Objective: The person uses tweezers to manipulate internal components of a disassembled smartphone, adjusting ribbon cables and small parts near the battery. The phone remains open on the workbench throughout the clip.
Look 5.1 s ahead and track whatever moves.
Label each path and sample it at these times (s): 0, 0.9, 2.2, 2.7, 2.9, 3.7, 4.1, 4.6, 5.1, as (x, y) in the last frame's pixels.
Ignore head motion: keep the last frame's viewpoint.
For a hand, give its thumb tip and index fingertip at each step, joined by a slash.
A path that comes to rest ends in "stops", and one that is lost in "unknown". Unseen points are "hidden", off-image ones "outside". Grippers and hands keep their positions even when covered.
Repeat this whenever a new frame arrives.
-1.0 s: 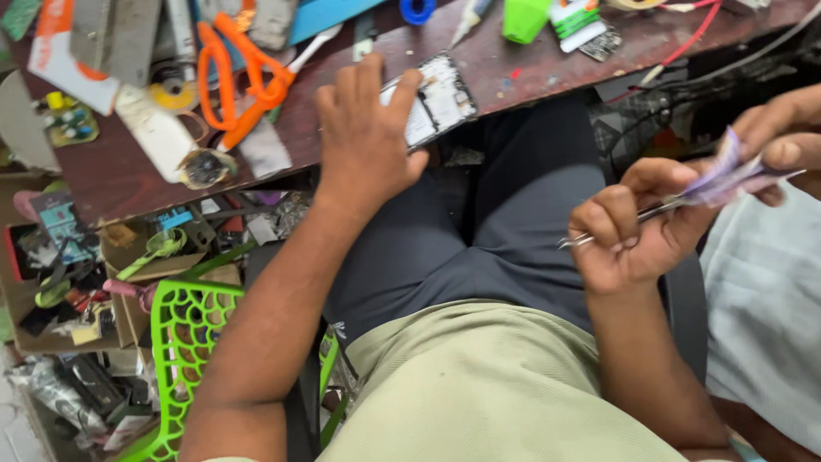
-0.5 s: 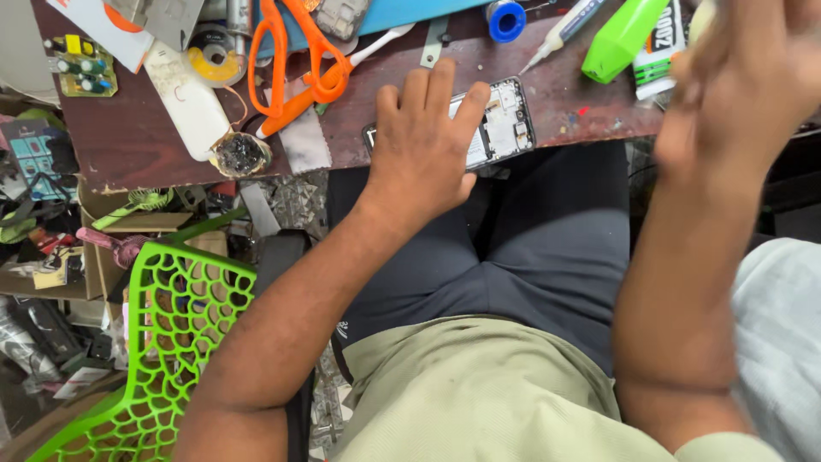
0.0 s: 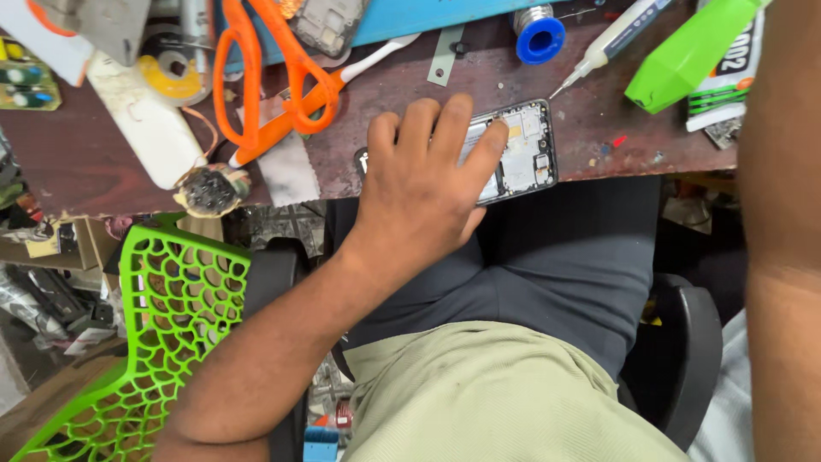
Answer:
metal angled tweezers: hidden (635, 195) (600, 195) (603, 203) (604, 205) (606, 195) (620, 170) (637, 181) (652, 179)
left hand: (469, 193)/(497, 125) (479, 163)/(490, 130) (479, 165)/(490, 131) (480, 160)/(491, 130) (480, 158)/(491, 128) (480, 161)/(492, 131) (488, 171)/(498, 154) (517, 183)/(489, 122) (483, 167)/(488, 149)

